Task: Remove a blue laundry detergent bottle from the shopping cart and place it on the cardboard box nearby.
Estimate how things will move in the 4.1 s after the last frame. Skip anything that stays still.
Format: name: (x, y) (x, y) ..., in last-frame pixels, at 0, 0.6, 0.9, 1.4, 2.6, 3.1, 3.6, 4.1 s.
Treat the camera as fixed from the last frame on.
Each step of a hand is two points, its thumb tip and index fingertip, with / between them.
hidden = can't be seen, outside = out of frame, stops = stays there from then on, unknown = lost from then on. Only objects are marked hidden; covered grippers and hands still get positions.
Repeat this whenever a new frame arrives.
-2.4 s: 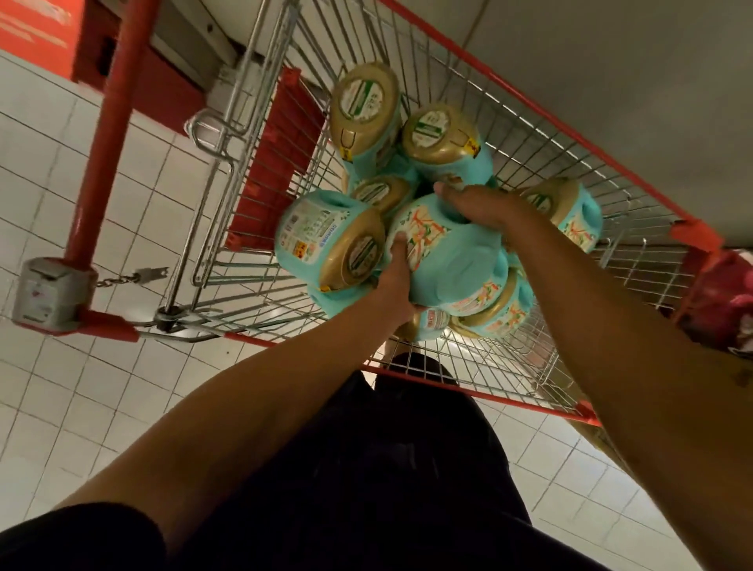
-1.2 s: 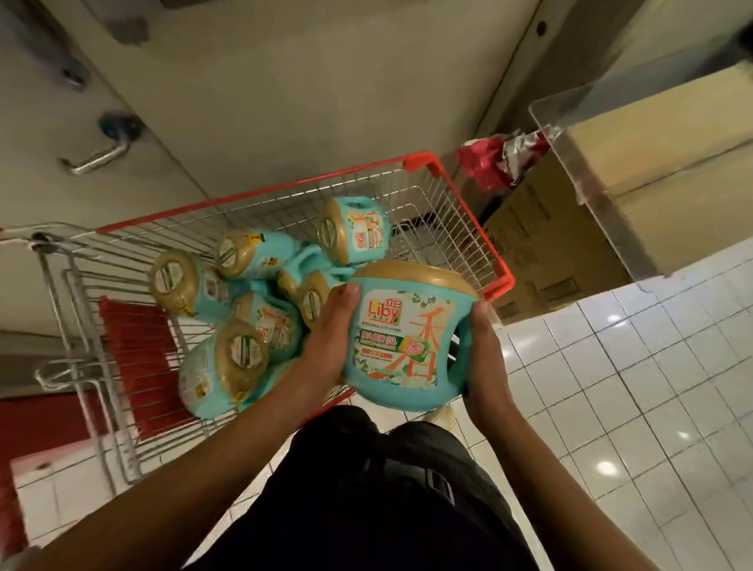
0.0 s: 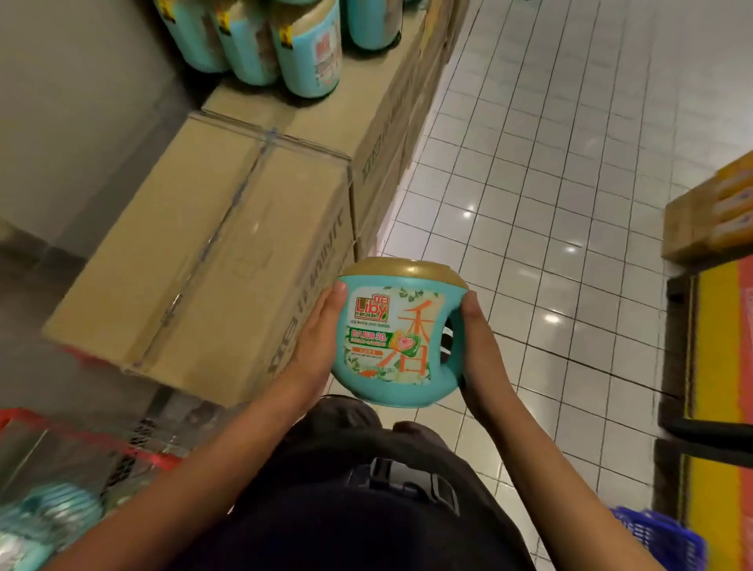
blue detergent bottle with gold lid: (399, 333) (432, 159) (412, 101) (366, 75) (357, 63) (357, 63) hidden hidden
left hand: (342, 285)/(367, 295) (390, 102)/(404, 123) (376, 52)/(375, 62) (350, 51)/(326, 46) (381, 76)/(368, 84) (426, 284)/(422, 277) (415, 494)/(400, 475) outside
right hand: (467, 290)/(429, 301) (486, 86)/(456, 117) (455, 11)/(422, 63) (392, 3)/(376, 27) (401, 59)/(400, 67) (389, 185)/(397, 190) (355, 324)/(362, 334) (215, 546)/(226, 564)

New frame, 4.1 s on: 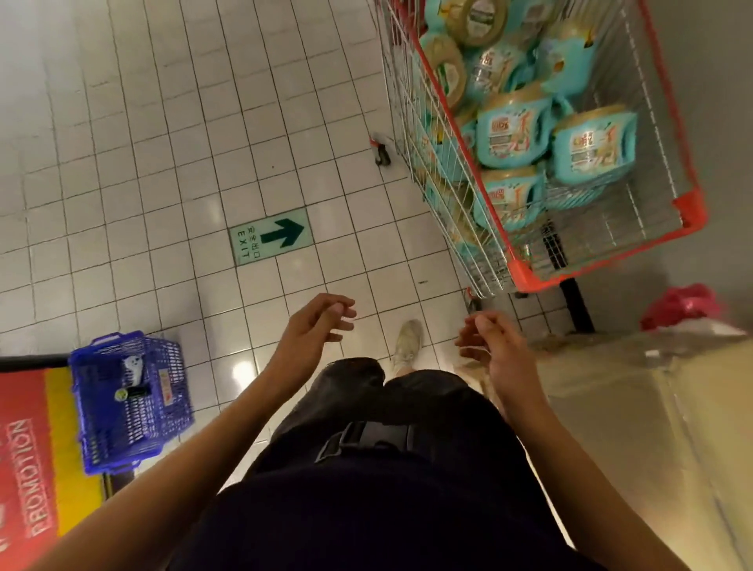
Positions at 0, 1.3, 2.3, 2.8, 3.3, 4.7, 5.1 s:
blue detergent bottle with gold lid: (515, 126) (515, 111) (517, 110) (501, 70) (481, 193) outside outside
left hand: (334, 306)/(350, 307) (494, 77)/(489, 90) (524, 24)/(528, 38) outside/(525, 3) (551, 69)/(530, 130) outside unknown
right hand: (478, 320)/(463, 324) (548, 99)/(535, 100) (576, 85)/(538, 122) (565, 31)/(522, 69) (532, 217)/(516, 209) outside outside

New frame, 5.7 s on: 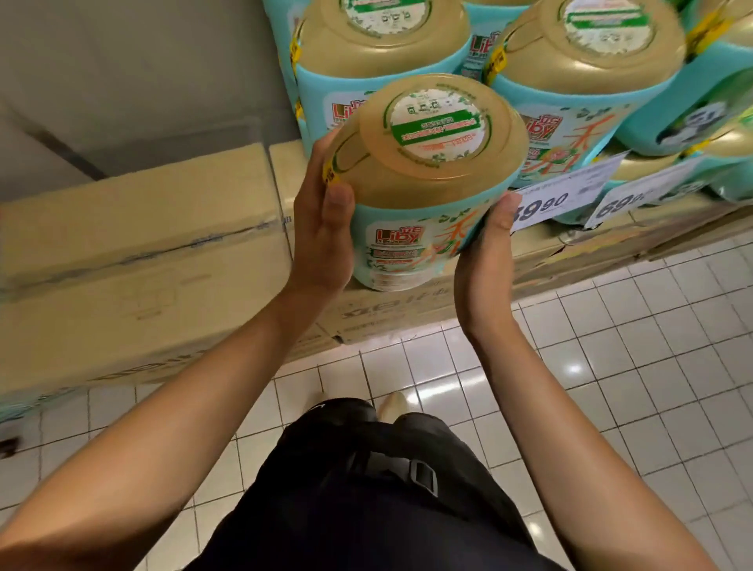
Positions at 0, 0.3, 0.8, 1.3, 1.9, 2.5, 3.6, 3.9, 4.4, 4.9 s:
blue detergent bottle with gold lid: (424, 177) (430, 153) (431, 150) (464, 212) stops
left hand: (353, 166)/(358, 144) (349, 146)/(358, 131) (359, 197)/(356, 176) (242, 297)/(266, 286) outside outside outside outside outside outside
right hand: (495, 187)/(485, 165) (460, 203)/(497, 169) (455, 214)/(493, 178) (379, 322)/(378, 311) (85, 368)/(90, 373) outside outside outside outside outside

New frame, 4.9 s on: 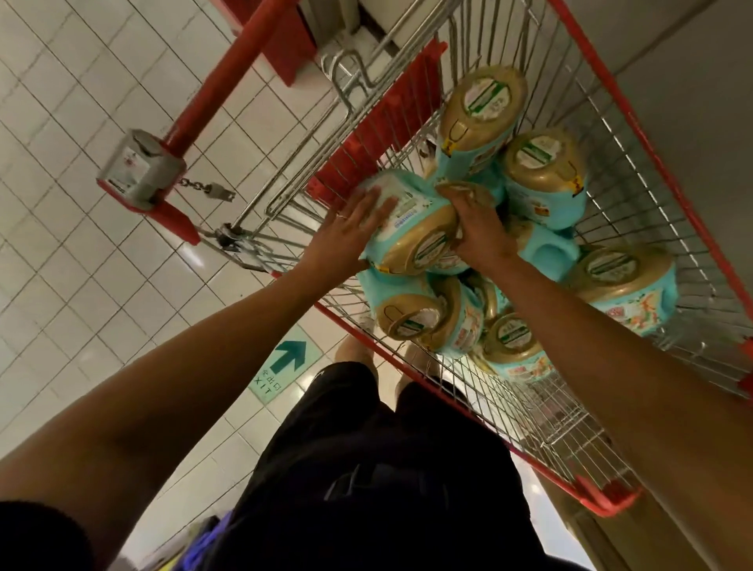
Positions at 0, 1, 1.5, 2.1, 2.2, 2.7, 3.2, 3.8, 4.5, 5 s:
blue detergent bottle with gold lid: (407, 223) (440, 241) (505, 336) outside outside outside outside outside outside outside
left hand: (376, 267)/(385, 199) (395, 174)/(425, 203) (502, 273)/(519, 296) outside outside outside outside outside outside outside
right hand: (438, 248)/(443, 192) (538, 229)/(496, 220) (630, 392)/(577, 346) outside outside outside outside outside outside outside

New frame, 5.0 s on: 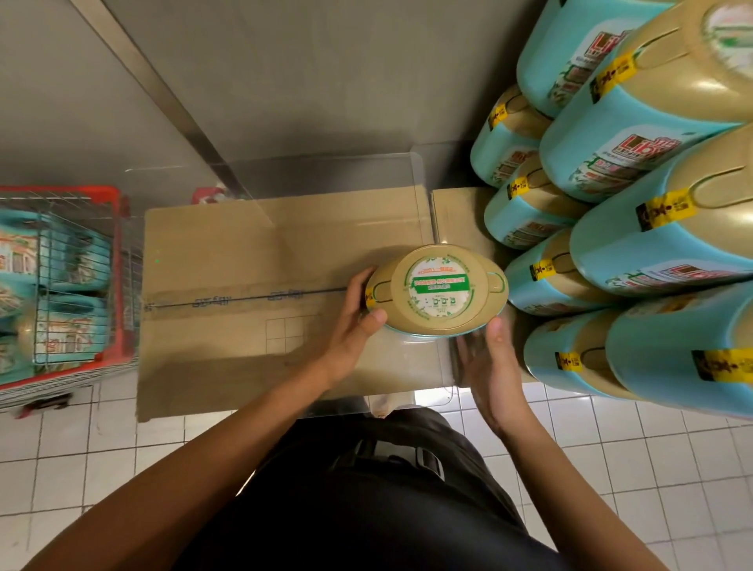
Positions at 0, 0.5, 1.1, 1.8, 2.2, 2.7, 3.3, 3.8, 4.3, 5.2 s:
blue detergent bottle with gold lid: (435, 291) (430, 205) (427, 142) (426, 130) (426, 130) (426, 130) (426, 130) hidden hidden hidden
left hand: (403, 308)/(381, 276) (387, 215)/(388, 189) (392, 135)/(391, 130) (365, 152)/(370, 153) (318, 284)/(334, 283) (239, 505)/(268, 487) outside outside outside outside
right hand: (480, 315)/(476, 289) (470, 229)/(446, 226) (468, 151)/(442, 167) (457, 190)/(446, 206) (421, 299)/(406, 300) (411, 436)/(393, 434) outside outside outside outside

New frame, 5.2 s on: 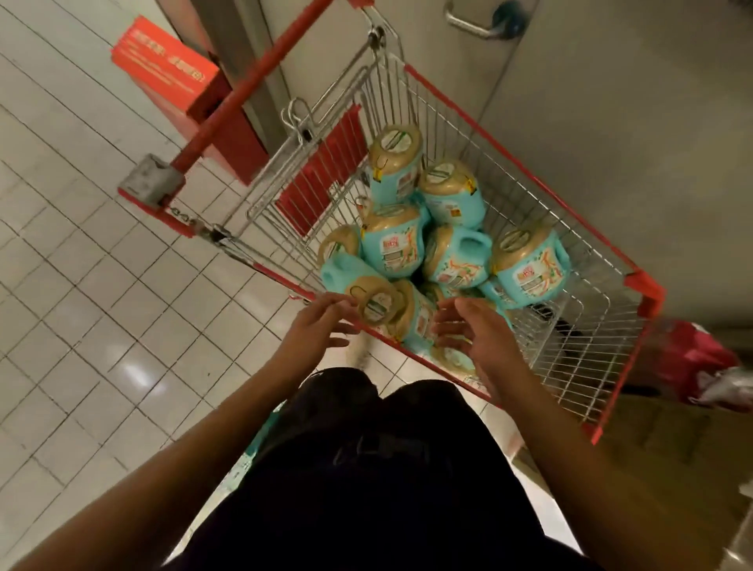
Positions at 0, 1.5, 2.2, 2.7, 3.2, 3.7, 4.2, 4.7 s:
blue detergent bottle with gold lid: (360, 288) (366, 266) (389, 254) (402, 212) (412, 239) (480, 335) outside outside
left hand: (342, 306)/(357, 307) (344, 257)/(344, 257) (367, 183)/(388, 220) (378, 175)/(397, 202) (398, 202)/(411, 229) (488, 291)/(485, 311) outside/(602, 570) outside
right hand: (459, 302)/(440, 310) (376, 230)/(378, 229) (420, 232)/(406, 236) (437, 232)/(410, 243) (469, 218)/(441, 231) (555, 349)/(503, 333) outside outside

